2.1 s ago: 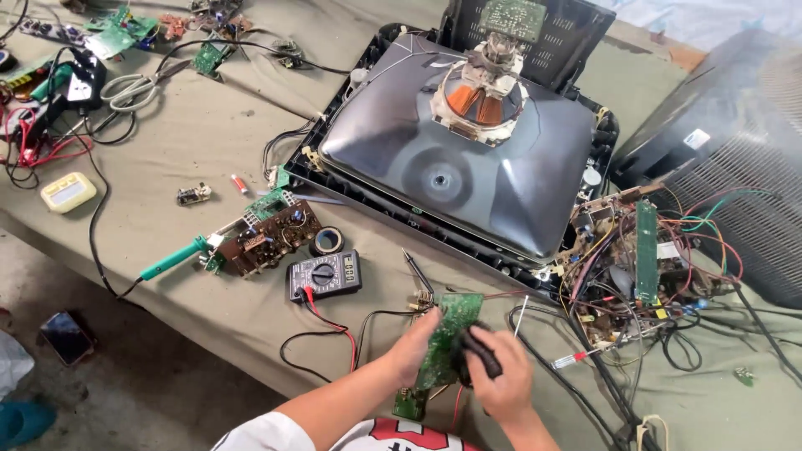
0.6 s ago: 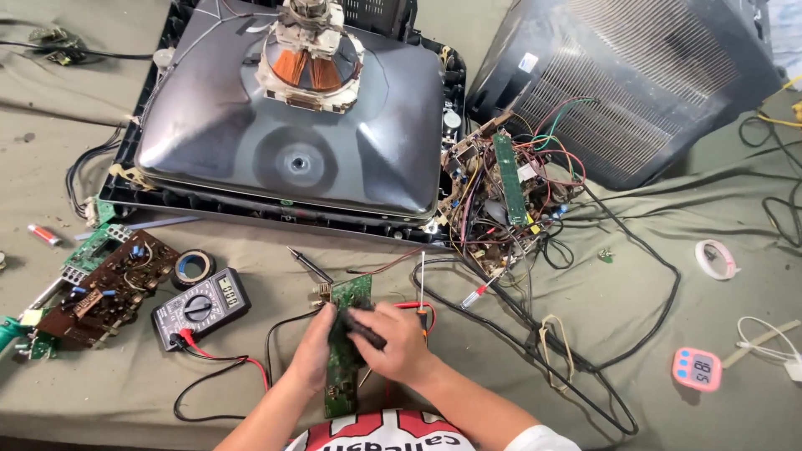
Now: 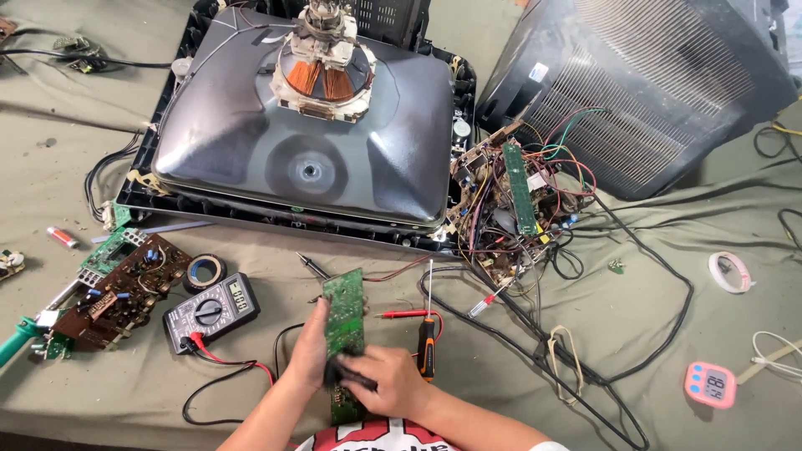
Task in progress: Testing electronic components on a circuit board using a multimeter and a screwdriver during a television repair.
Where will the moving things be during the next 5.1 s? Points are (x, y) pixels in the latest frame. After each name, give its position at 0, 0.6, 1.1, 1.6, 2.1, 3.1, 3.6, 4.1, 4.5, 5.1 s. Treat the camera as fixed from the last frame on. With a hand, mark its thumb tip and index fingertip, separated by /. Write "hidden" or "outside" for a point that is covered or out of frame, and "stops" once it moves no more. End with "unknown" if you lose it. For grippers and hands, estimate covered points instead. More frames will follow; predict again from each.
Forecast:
green circuit board with yellow component side: (345, 324) (353, 331) (355, 327) (352, 324) (359, 328) (364, 323) (364, 331) (362, 328) (364, 328) (366, 339)
black cleaning cloth: (346, 373) (364, 343) (368, 343) (376, 346) (375, 333) (368, 356) (378, 344) (379, 340) (377, 349) (387, 343)
left hand: (321, 299)/(356, 296) (338, 310)/(357, 314) (341, 312)/(356, 306) (339, 309)/(342, 301) (352, 314)/(368, 312) (352, 311)/(361, 306) (358, 318)/(371, 316) (348, 316)/(349, 307) (350, 314)/(354, 307) (355, 323)/(362, 315)
right hand: (343, 381)/(339, 358) (358, 347)/(357, 326) (360, 339)/(356, 319) (369, 341)/(366, 322) (357, 349)/(369, 313) (362, 361)/(360, 350) (374, 337)/(370, 328) (381, 339)/(375, 326) (372, 351)/(372, 337) (383, 337)/(384, 329)

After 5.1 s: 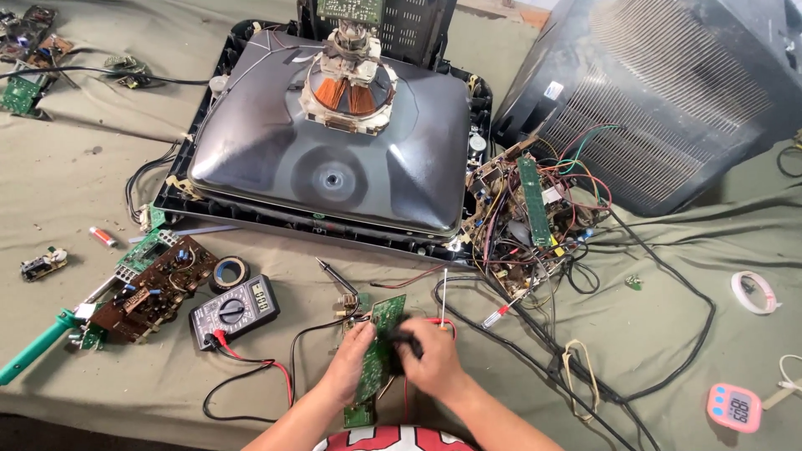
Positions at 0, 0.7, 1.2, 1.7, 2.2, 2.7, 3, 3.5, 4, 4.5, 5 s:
green circuit board with yellow component side: (381, 345) (385, 343) (376, 338) (340, 310) (371, 328) (383, 342) (386, 343) (378, 345) (344, 321) (368, 323) (368, 328)
black cleaning cloth: (402, 347) (396, 349) (428, 319) (442, 321) (404, 306) (412, 320) (426, 321) (440, 323) (413, 329) (406, 311) (406, 326)
left hand: (371, 328)/(377, 321) (381, 323)/(388, 318) (374, 321)/(355, 313) (351, 300)/(340, 292) (383, 315)/(381, 305) (392, 326)/(393, 322) (391, 330)/(398, 322) (384, 335)/(384, 335) (357, 302)/(353, 312) (380, 312)/(385, 318) (379, 315)/(385, 311)
right hand: (398, 341)/(400, 333) (390, 348)/(392, 342) (426, 314)/(425, 310) (438, 312)/(444, 310) (392, 315)/(391, 303) (399, 318)/(400, 306) (410, 321)/(413, 314) (437, 310)/(442, 306) (403, 338)/(407, 310) (393, 315)/(395, 302) (389, 329)/(395, 319)

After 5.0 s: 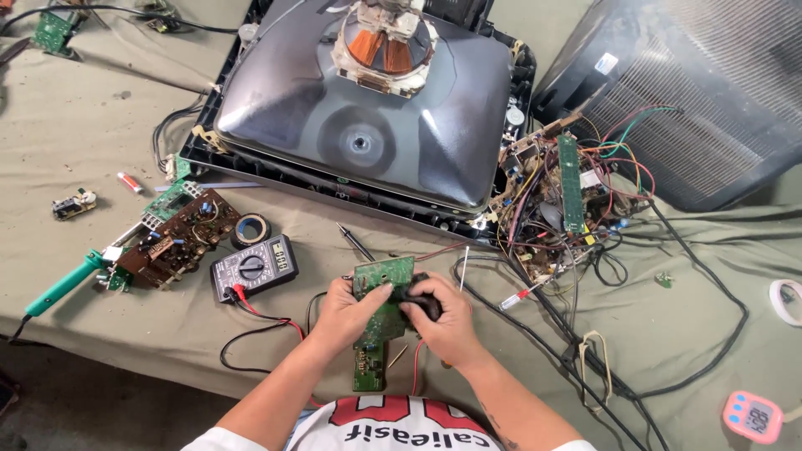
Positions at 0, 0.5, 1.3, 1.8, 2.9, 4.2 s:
green circuit board with yellow component side: (383, 299) (338, 262) (371, 290) (384, 305) (388, 312) (385, 312)
black cleaning cloth: (422, 302) (417, 304) (408, 306) (430, 310) (433, 318) (436, 314)
left hand: (395, 288)/(402, 285) (356, 284)/(362, 260) (380, 291)/(383, 280) (393, 296)/(396, 289) stops
right hand: (404, 303)/(412, 294) (408, 302)/(415, 299) (393, 310)/(400, 297) (417, 304)/(422, 299) stops

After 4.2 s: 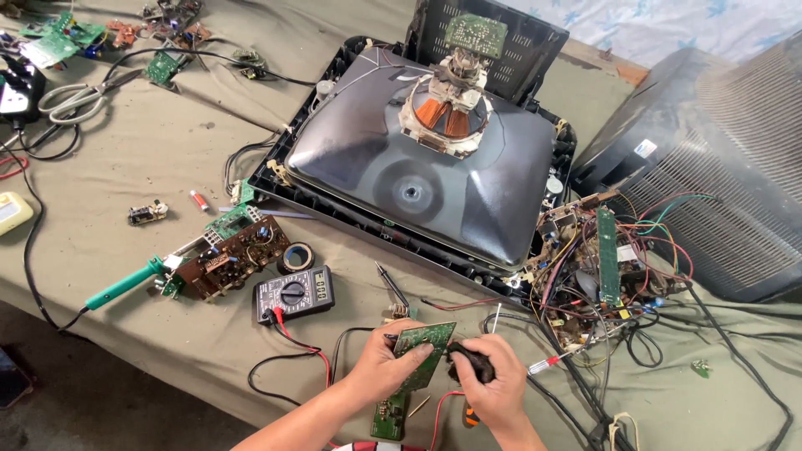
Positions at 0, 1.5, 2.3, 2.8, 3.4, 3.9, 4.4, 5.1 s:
black cleaning cloth: (470, 365) (450, 369) (454, 366) (468, 360) (465, 361) (451, 371) (467, 359) (468, 360)
right hand: (456, 355)/(463, 345) (436, 364)/(444, 353) (436, 360)/(447, 353) (453, 356)/(462, 346) (451, 354)/(456, 347) (435, 364)/(442, 358) (452, 352)/(458, 347) (450, 349)/(457, 342)

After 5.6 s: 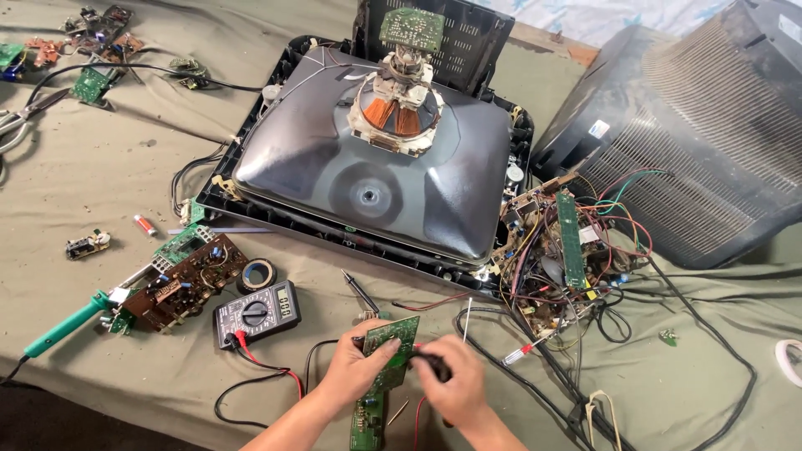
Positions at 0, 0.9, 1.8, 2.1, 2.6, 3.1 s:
black cleaning cloth: (432, 365) (446, 357) (447, 350) (448, 351) (423, 372) (444, 353)
right hand: (414, 360)/(417, 358) (431, 349)/(437, 340) (430, 341)/(432, 335) (431, 343)/(436, 336) (409, 366)/(415, 358) (428, 346)/(433, 339)

